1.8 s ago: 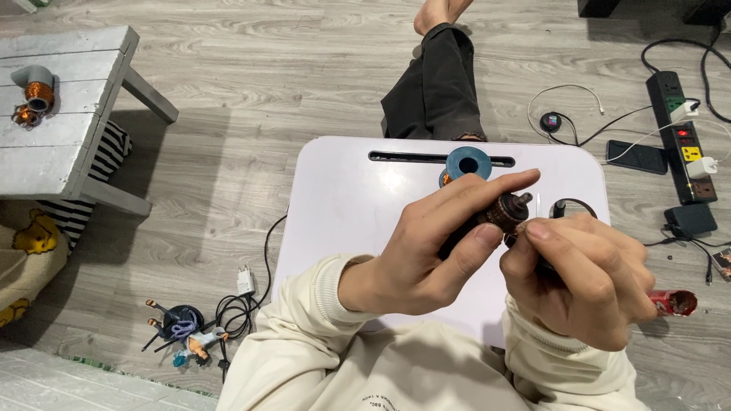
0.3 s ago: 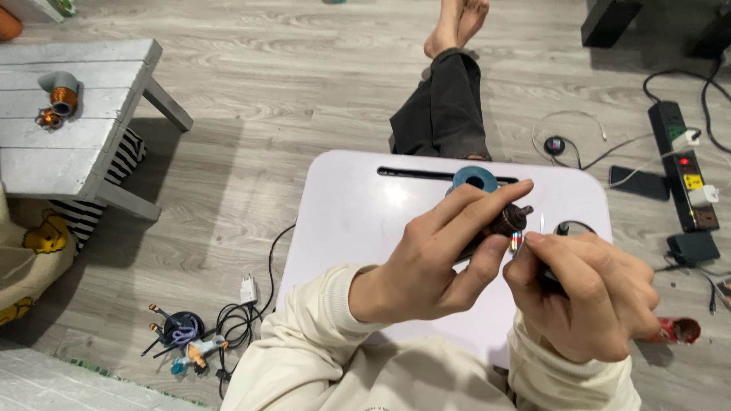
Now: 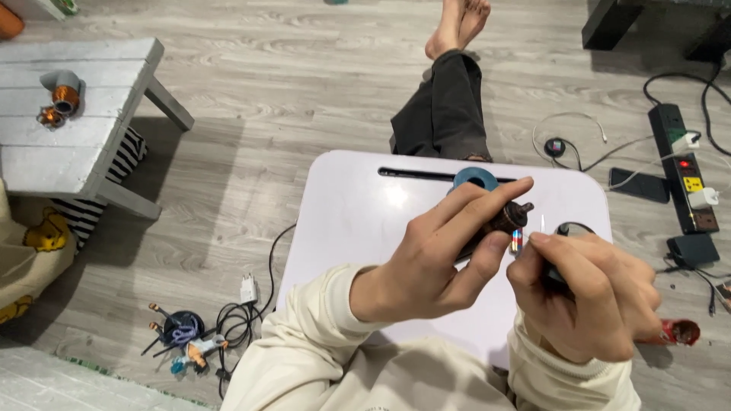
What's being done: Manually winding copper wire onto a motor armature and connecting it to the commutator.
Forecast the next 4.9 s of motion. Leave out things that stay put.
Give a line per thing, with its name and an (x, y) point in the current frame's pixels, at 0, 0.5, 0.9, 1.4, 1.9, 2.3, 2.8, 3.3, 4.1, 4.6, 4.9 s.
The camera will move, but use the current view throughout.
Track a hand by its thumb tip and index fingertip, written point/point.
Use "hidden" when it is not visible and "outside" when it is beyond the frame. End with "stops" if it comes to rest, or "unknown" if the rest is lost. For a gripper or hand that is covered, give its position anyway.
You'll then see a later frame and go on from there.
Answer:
right hand: (543, 231)/(547, 239) (530, 229)/(542, 237) (525, 229)/(542, 233) (529, 228)/(543, 235) (525, 230)/(541, 235) (526, 230)/(541, 237) (522, 234)/(544, 239) (517, 233)/(540, 238) stops

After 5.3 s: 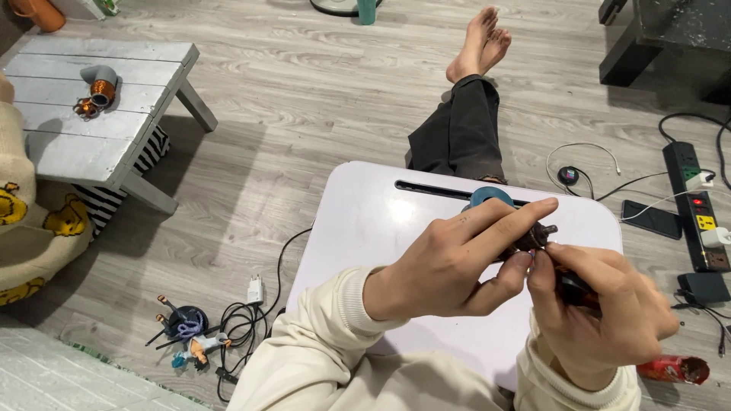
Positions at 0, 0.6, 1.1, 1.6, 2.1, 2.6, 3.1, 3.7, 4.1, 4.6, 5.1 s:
dark motor armature: (511, 242) (510, 245) (508, 244) (500, 243) (494, 248) (493, 245) (496, 240) (498, 234) (500, 234) stops
copper wire bundle on gray plastic core: (577, 291) (572, 292) (565, 289) (555, 290) (558, 292) (564, 289) (566, 279) (565, 269) stops
left hand: (524, 257)/(548, 202) (525, 257)/(546, 201) (522, 257)/(544, 200) (522, 258)/(535, 216) (507, 264)/(531, 233) (501, 260)/(536, 238) (499, 251)/(523, 232) (509, 238)/(528, 225) (510, 235)/(528, 220) (514, 224)/(542, 211) (518, 235)/(546, 212)
right hand: (538, 244)/(561, 245) (542, 249)/(561, 249) (542, 244)/(555, 248) (531, 242)/(543, 251) (529, 254)/(543, 253) (530, 256)/(542, 255) (525, 252)/(537, 250) (531, 245)/(541, 243) (530, 240)/(540, 237) (539, 232)/(553, 231) (537, 234)/(550, 235)

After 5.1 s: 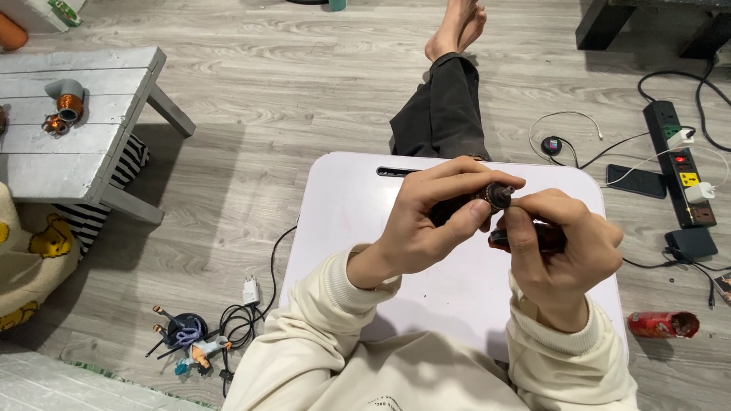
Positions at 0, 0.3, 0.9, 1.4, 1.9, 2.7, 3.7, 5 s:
copper wire bundle on gray plastic core: (539, 237) (537, 238) (537, 241) (536, 244) (535, 236) (537, 237) (536, 229) (585, 220)
left hand: (488, 211)/(513, 185) (483, 208)/(511, 190) (484, 208)/(515, 193) (485, 215)/(520, 192) (486, 206)/(501, 184) (486, 199)/(516, 185) (484, 197)/(510, 184) (471, 178)/(494, 169)
right hand: (509, 209)/(521, 208) (507, 213)/(518, 211) (504, 214)/(517, 213) (500, 216)/(513, 216) (499, 207)/(510, 206) (495, 211)/(508, 211) (489, 206)/(507, 204) (675, 174)/(599, 196)

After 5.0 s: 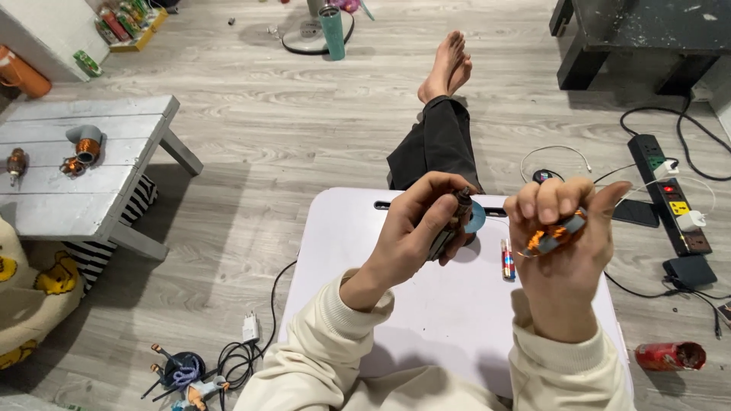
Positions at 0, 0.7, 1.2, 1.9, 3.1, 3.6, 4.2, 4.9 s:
dark motor armature: (450, 226) (420, 214) (416, 212) (424, 219) (437, 220) (437, 219) (437, 227) (445, 233)
copper wire bundle on gray plastic core: (555, 234) (541, 222) (565, 182) (553, 231) (565, 220) (560, 225) stops
left hand: (451, 199)/(472, 191) (422, 181)/(441, 171) (419, 183)/(440, 175) (424, 187)/(448, 179) (444, 218)/(464, 184) (439, 212)/(461, 177) (446, 232)/(474, 195) (457, 247)/(474, 200)
right hand: (626, 191)/(565, 212) (563, 210)/(540, 170) (580, 199)/(573, 145) (555, 236)/(555, 214) (528, 205)/(558, 199) (520, 219)/(552, 204) (516, 214)/(551, 204) (511, 219)/(543, 204)

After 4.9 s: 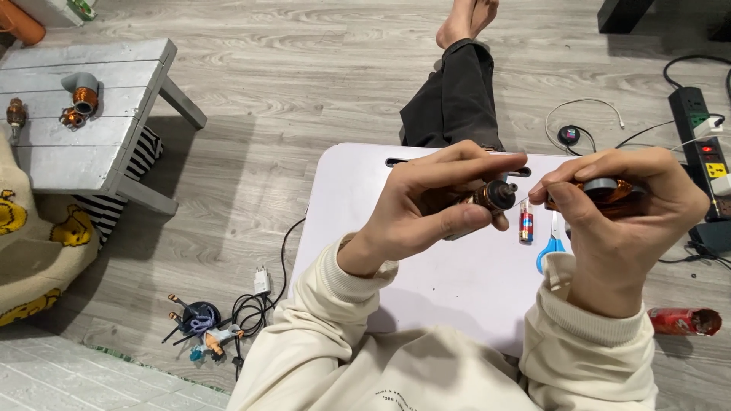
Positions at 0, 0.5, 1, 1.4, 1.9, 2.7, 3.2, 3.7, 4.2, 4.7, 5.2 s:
dark motor armature: (474, 202) (479, 201) (477, 209) (484, 208) (485, 197) (480, 188) (475, 192) (474, 210) (476, 199) (478, 204) (479, 196)
copper wire bundle on gray plastic core: (602, 195) (598, 193) (584, 202) (581, 202) (582, 202) (566, 202) (556, 221) (555, 220) (557, 213) (568, 215) (568, 218)
left hand: (487, 218)/(513, 164) (483, 187)/(523, 167) (481, 203)/(514, 181) (484, 185)/(527, 176) (494, 201)/(523, 165) (498, 191)/(520, 154) (473, 179)/(498, 150) (475, 193)/(515, 169) (481, 192)/(511, 161) (479, 196)/(520, 169) (485, 195)/(517, 166)
right hand: (548, 187)/(591, 171) (544, 187)/(588, 171) (528, 195)/(571, 179) (527, 197)/(570, 180) (528, 193)/(570, 181) (510, 201)/(550, 176) (524, 198)/(532, 190) (520, 199)/(528, 191) (522, 195)/(534, 188) (525, 199)/(541, 191) (520, 206)/(543, 193)

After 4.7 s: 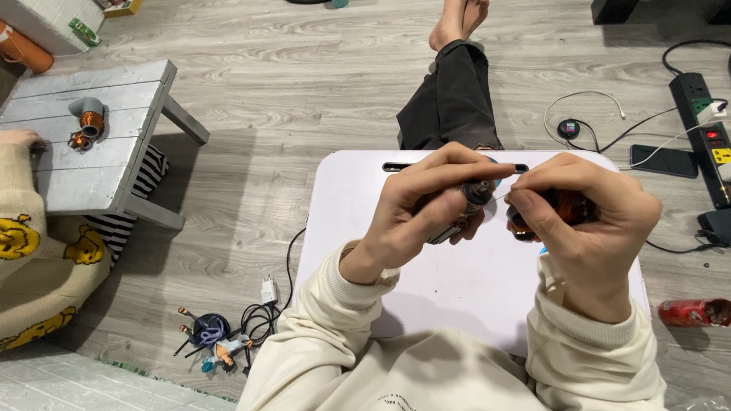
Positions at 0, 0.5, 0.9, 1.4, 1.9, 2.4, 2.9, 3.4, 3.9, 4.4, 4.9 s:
dark motor armature: (460, 207) (460, 199) (445, 196) (444, 192) (454, 206) (462, 209) (467, 205) (461, 210) (466, 202) (445, 205) (433, 216)
copper wire bundle on gray plastic core: (552, 212) (551, 215) (553, 218) (552, 221) (550, 219) (548, 222) (552, 220) (545, 231) (540, 228) (563, 233) (591, 248)
left hand: (460, 199)/(498, 171) (465, 198)/(495, 168) (453, 195)/(485, 171) (465, 194)/(486, 167) (467, 212)/(500, 173) (467, 206)/(494, 177) (473, 204)/(484, 172) (493, 244)/(488, 192) (490, 216)/(502, 184) (447, 196)/(479, 183) (429, 199)/(469, 195)
right hand: (509, 199)/(523, 190) (505, 206)/(525, 192) (506, 212)/(526, 195) (501, 215)/(508, 202) (498, 214)/(510, 199) (498, 215)/(509, 202) (503, 212)/(518, 201) (498, 226)/(513, 213) (491, 227)/(511, 208) (542, 252)/(546, 208) (563, 236)/(561, 230)

